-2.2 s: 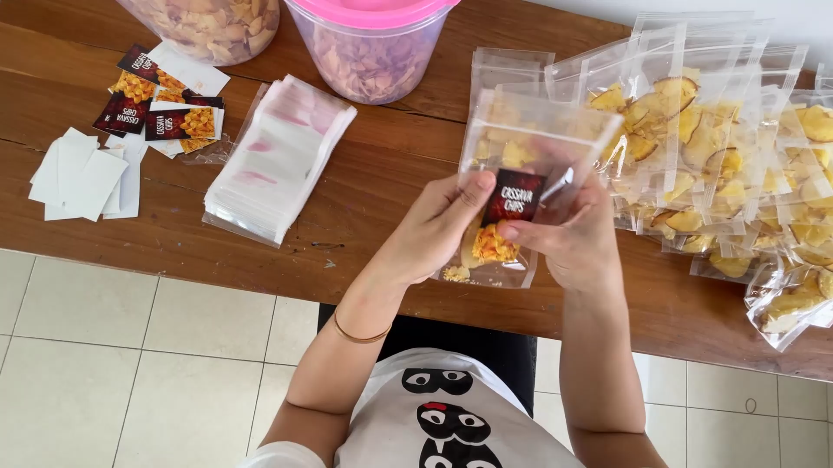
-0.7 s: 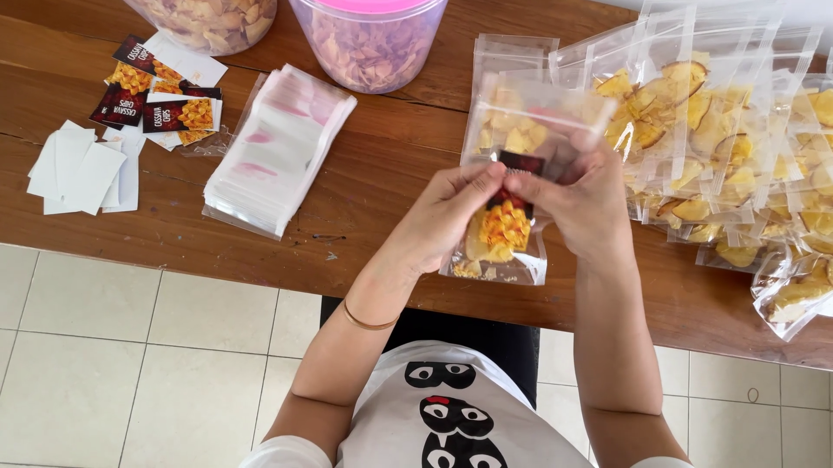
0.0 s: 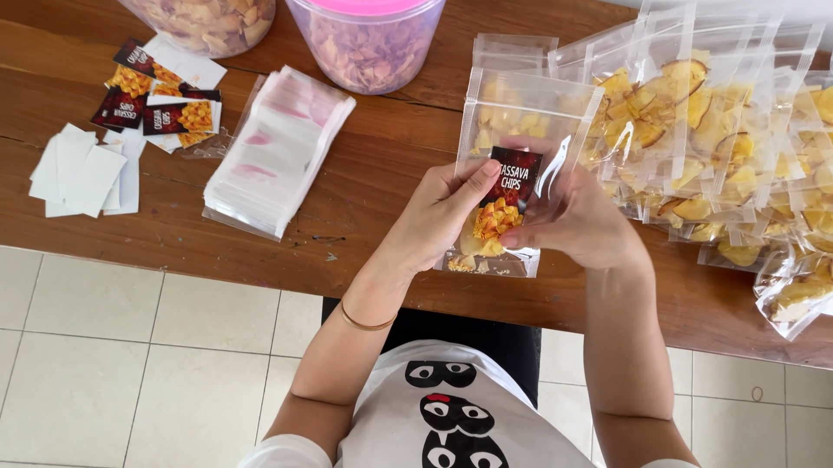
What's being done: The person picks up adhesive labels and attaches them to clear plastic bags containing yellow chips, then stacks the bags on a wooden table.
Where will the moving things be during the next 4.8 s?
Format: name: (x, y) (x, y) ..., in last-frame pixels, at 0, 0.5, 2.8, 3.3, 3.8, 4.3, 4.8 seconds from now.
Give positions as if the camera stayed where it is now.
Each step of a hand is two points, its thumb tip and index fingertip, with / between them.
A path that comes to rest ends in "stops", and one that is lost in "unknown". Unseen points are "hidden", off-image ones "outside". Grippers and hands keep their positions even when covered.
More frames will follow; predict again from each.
labeled clear bag of chips: (514, 175) (517, 179) outside outside hidden hidden hidden
left hand: (494, 165)/(517, 190) (520, 235)/(526, 184) unknown
right hand: (495, 255)/(496, 151) (491, 202)/(506, 152) outside outside (692, 254)/(697, 262) (470, 282)/(475, 277) (474, 271)/(474, 269)

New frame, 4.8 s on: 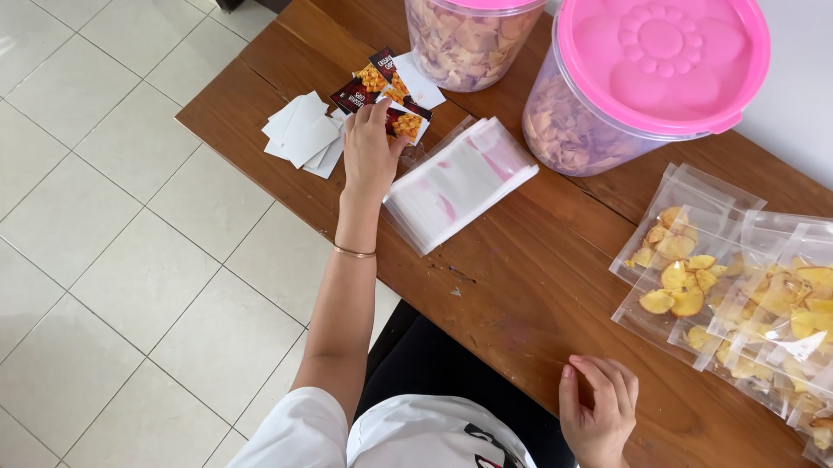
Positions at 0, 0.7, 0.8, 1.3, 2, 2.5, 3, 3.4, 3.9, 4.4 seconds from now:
cassava chips label: (398, 122) (399, 111) (395, 108) (365, 78) (615, 351) (651, 402) (670, 418) (669, 435) (684, 444) (683, 442)
left hand: (404, 138)/(387, 100) (404, 136)/(391, 104) (402, 137)/(386, 106) (374, 100)/(371, 122) (599, 357)/(605, 343) (655, 390)/(644, 386) (693, 457)/(674, 418) outside/(674, 457) outside outside
right hand: (571, 364)/(574, 362) (582, 342)/(583, 339) (584, 342)/(583, 340) (581, 348)/(579, 344) (644, 352)/(656, 318) (625, 414)/(639, 409) (680, 426)/(683, 432) outside outside outside

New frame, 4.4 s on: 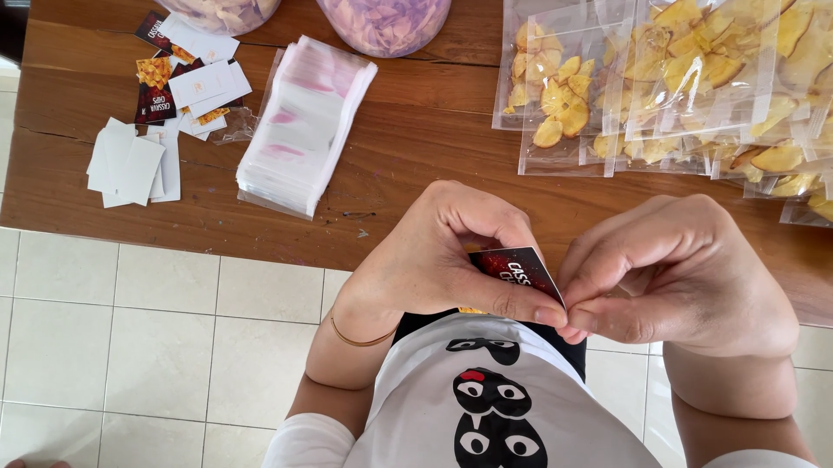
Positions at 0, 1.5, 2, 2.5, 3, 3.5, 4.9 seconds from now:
cassava chips label: (509, 277) (504, 274) (503, 271) (494, 278) (473, 267) (470, 251) (399, 124)
left hand: (557, 318)/(539, 296) (551, 316)/(540, 289) (553, 313)/(536, 285) (533, 315)/(519, 295) (516, 302)/(504, 284) (507, 276)/(495, 258) (368, 168)/(377, 165)
right hand: (572, 325)/(570, 321) (559, 304)/(573, 305) (560, 279)/(567, 298) (557, 320)/(547, 317) (531, 298)/(530, 301) (522, 281)/(521, 287) (399, 158)/(403, 164)

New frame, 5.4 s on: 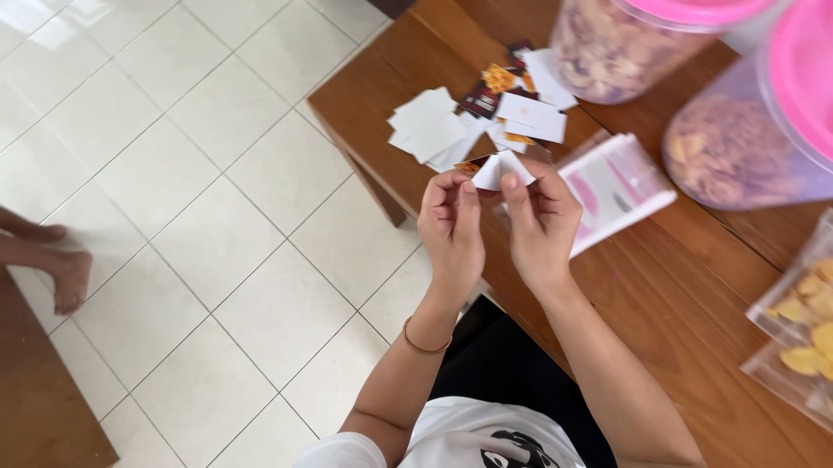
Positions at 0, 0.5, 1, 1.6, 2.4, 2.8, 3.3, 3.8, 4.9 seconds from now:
cassava chips label: (485, 170) (317, 176) (605, 249) outside outside outside outside outside outside
white label backing paper: (514, 170) (431, 129) stops
clear zip bag of chips: (810, 344) (810, 344) (810, 344) (817, 328) (802, 284) outside outside outside outside
left hand: (466, 179)/(472, 181) (305, 196)/(308, 194) (560, 265)/(559, 268) outside/(817, 278) (815, 310)/(828, 280) outside outside outside outside
right hand: (512, 178)/(505, 172) (441, 104)/(455, 98) (605, 263)/(618, 255) outside outside outside outside outside outside

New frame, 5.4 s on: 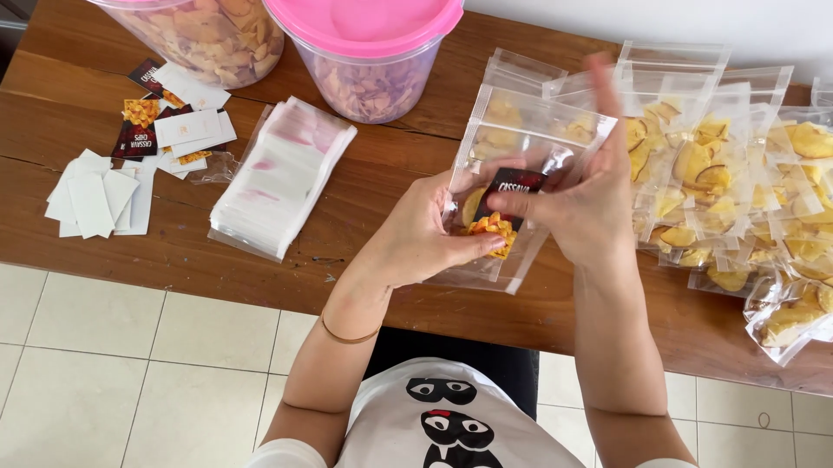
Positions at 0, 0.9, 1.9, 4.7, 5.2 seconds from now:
cassava chips label: (504, 212) (482, 195) (499, 207) outside outside
clear zip bag of chips: (518, 182) (486, 186) (503, 193) outside outside
left hand: (505, 243)/(527, 168) (483, 161)/(499, 158) (485, 274)/(496, 149) unknown
right hand: (489, 198)/(592, 61) (456, 232)/(475, 161) (519, 164)/(505, 176) outside outside

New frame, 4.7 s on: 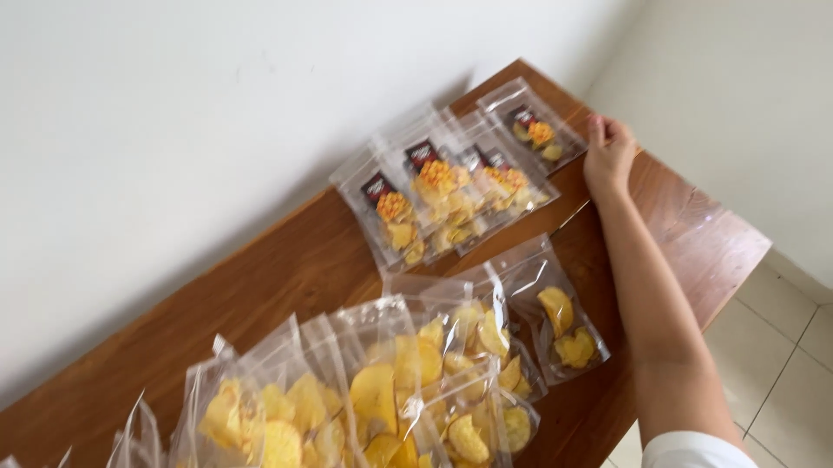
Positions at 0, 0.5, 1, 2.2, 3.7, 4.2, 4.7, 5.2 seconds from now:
right hand: (596, 118)/(591, 118) (613, 118)/(607, 126) (581, 269)/(562, 284) outside outside outside outside outside

